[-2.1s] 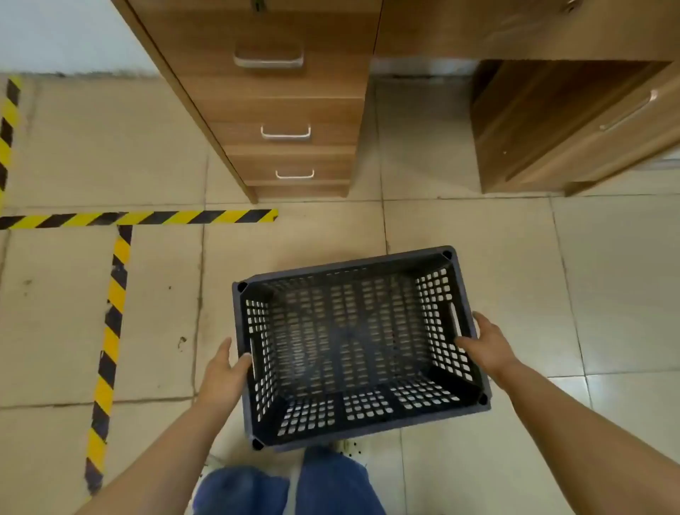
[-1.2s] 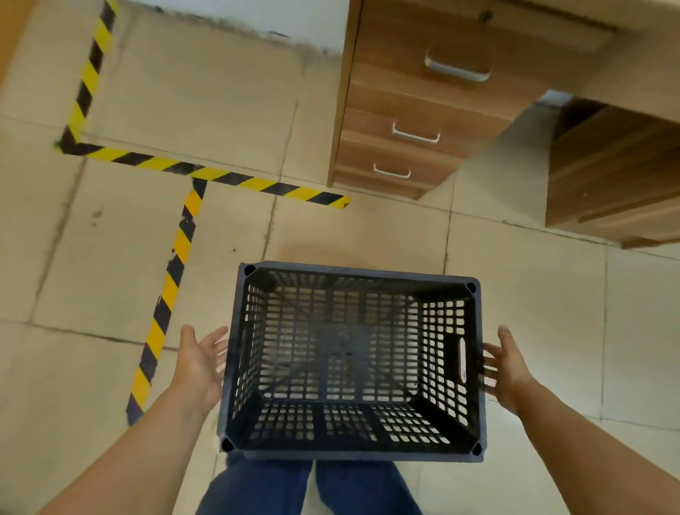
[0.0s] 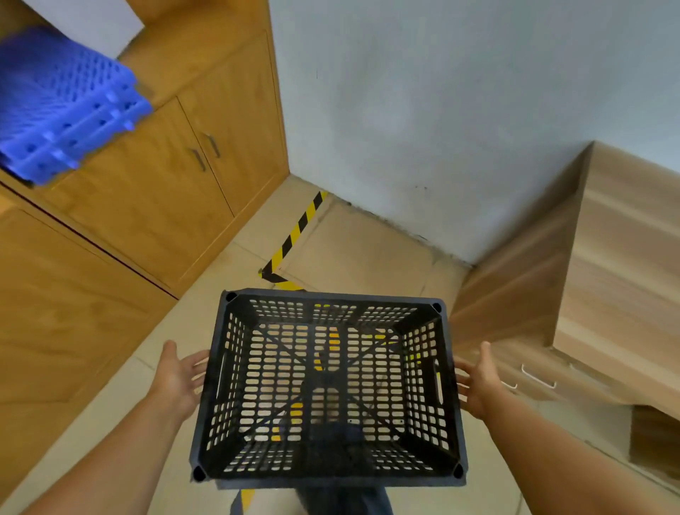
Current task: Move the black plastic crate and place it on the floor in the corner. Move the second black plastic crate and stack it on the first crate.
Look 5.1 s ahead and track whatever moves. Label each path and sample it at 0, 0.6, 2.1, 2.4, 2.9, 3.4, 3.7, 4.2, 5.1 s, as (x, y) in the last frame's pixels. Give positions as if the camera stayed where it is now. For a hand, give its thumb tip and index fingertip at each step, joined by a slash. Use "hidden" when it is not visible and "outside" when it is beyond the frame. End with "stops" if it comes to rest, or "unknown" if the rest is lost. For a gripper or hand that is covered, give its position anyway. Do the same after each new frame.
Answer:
black plastic crate: (330, 388) (339, 270) (355, 229) (360, 230) (360, 230) (360, 230) (360, 230) (360, 230) hidden
left hand: (172, 338)/(215, 350) (238, 187)/(253, 210) (305, 169)/(313, 183) (315, 162)/(321, 176) (362, 151)/(364, 166) (389, 146)/(386, 163) (412, 210)/(403, 228) (406, 500)/(382, 508) outside
right hand: (480, 340)/(444, 363) (461, 244)/(436, 270) (430, 226)/(414, 237) (428, 223)/(416, 233) (433, 199)/(424, 203) (443, 219)/(436, 225) (433, 315)/(425, 316) outside unknown

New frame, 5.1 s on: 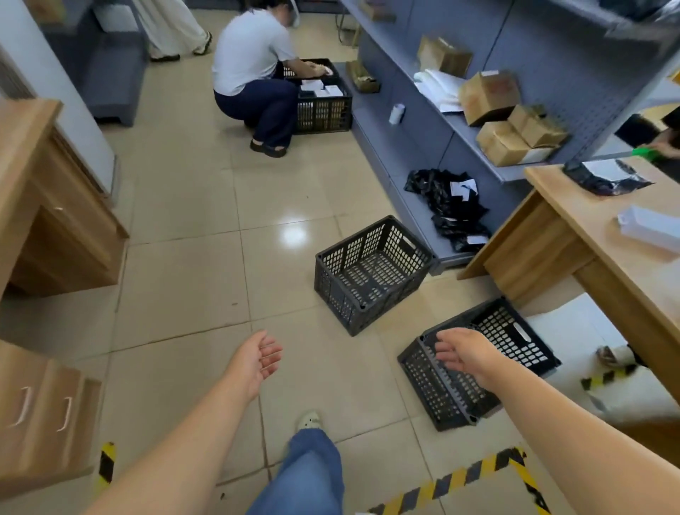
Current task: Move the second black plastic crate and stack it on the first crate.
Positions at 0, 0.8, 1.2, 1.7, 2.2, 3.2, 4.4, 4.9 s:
black plastic crate: (373, 273) (373, 273) (373, 273) (373, 273) (373, 274) (344, 274) (300, 270) (275, 289)
left hand: (265, 333)/(277, 342) (301, 237)/(311, 240) (330, 223)/(339, 225) (330, 250)/(339, 254) (323, 267)/(334, 272) (281, 256)/(295, 258) (194, 279)/(227, 274) (209, 362)/(233, 340)
right hand: (444, 337)/(442, 341) (432, 229)/(432, 240) (433, 210)/(432, 217) (408, 232)/(407, 236) (398, 247)/(396, 253) (390, 227)/(385, 237) (334, 173)/(332, 195) (272, 169)/(278, 193)

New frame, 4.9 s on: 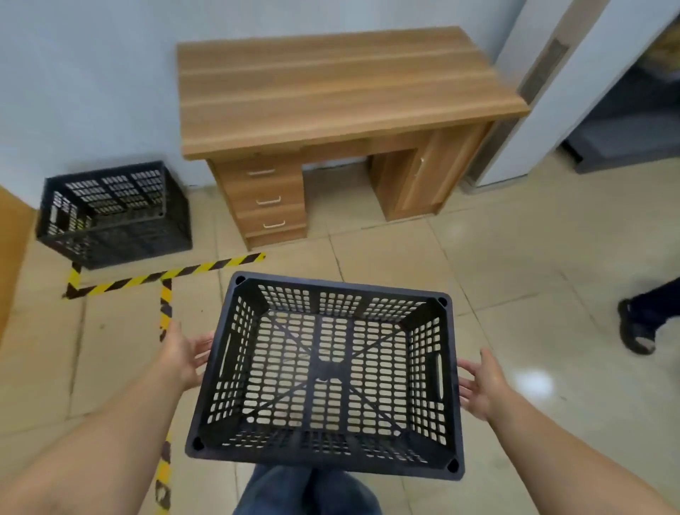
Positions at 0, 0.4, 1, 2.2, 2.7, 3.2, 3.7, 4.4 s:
black plastic crate: (330, 374) (226, 377) (32, 345) outside outside outside (29, 130) (44, 143)
left hand: (180, 318)/(221, 336) (3, 400)/(75, 395) outside outside outside outside outside outside
right hand: (479, 347)/(449, 362) (353, 286)/(339, 311) (163, 238)/(163, 267) (60, 104)/(65, 132) (52, 86)/(54, 110) (81, 89)/(84, 109) (106, 98)/(108, 116) (105, 143)/(117, 148)

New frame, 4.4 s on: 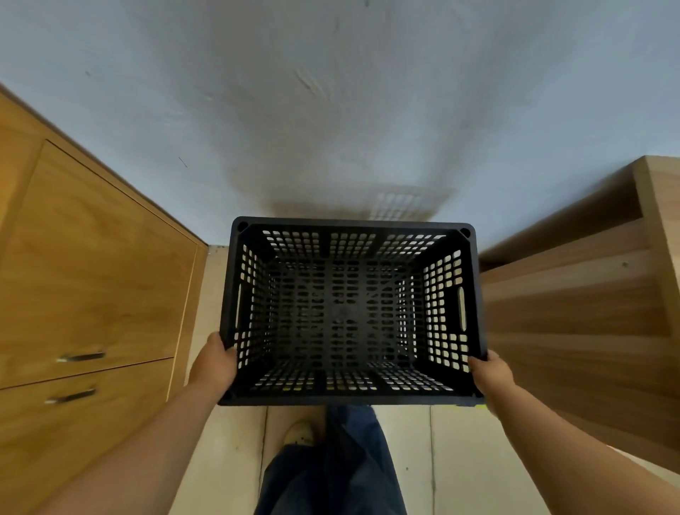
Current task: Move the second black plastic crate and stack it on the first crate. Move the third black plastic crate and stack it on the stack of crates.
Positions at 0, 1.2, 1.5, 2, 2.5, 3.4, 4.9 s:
black plastic crate: (351, 312) (345, 313) (343, 311) (342, 310) (352, 307) (376, 314) hidden
left hand: (229, 347)/(228, 344) (225, 333)/(212, 315) (242, 318)/(225, 281) (249, 309)/(241, 273) (312, 246)/(299, 208) (426, 279)/(425, 247) unknown
right hand: (469, 361)/(470, 356) (467, 369)/(470, 372) (449, 347)/(488, 330) (443, 340)/(478, 318) (431, 256)/(453, 224) (512, 319)/(517, 297) unknown

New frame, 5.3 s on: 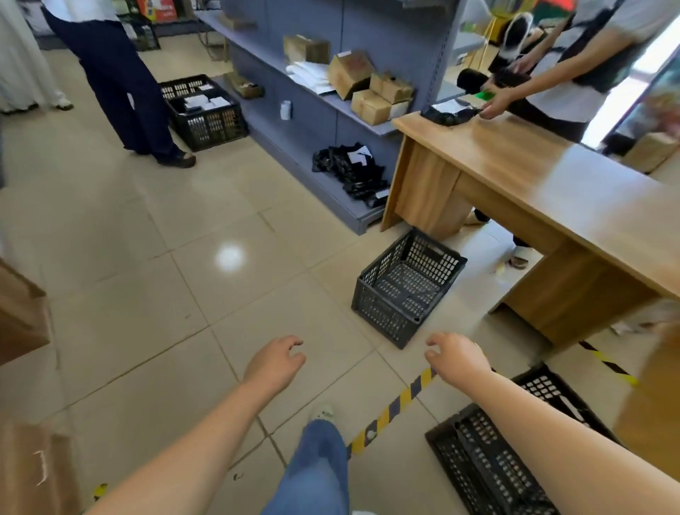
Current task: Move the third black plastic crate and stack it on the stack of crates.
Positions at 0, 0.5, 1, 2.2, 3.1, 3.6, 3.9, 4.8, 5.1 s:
black plastic crate: (408, 286) (408, 286) (408, 286) (410, 276) (380, 291) (381, 292) (382, 292) (355, 294) (348, 291)
left hand: (302, 354)/(301, 338) (336, 254)/(334, 252) (366, 228)/(363, 229) (391, 295)/(390, 286) (355, 300)/(349, 290) (334, 283)/(337, 291) (327, 287)/(336, 293) (281, 300)/(303, 303) (274, 319)/(299, 318)
right hand: (428, 346)/(425, 338) (442, 252)/(442, 252) (458, 224)/(458, 223) (437, 267)/(433, 263) (426, 272)/(423, 262) (417, 263)/(413, 254) (411, 253)/(411, 255) (384, 216)/(384, 234) (367, 195)/(368, 217)

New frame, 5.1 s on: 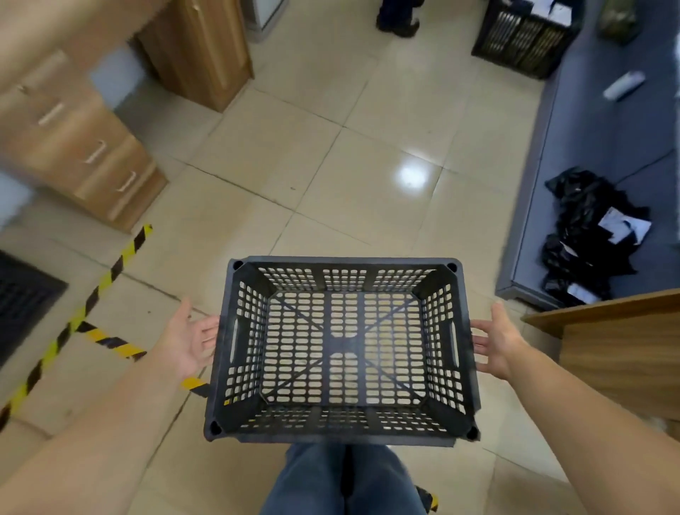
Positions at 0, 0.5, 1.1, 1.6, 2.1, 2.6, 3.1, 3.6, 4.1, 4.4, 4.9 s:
black plastic crate: (342, 349) (305, 338) (164, 374) outside outside outside outside outside outside outside outside
left hand: (193, 295)/(233, 320) (87, 348)/(159, 356) outside outside outside unknown
right hand: (492, 304)/(460, 323) (437, 232)/(417, 264) (247, 173)/(254, 221) outside outside outside outside outside outside outside outside

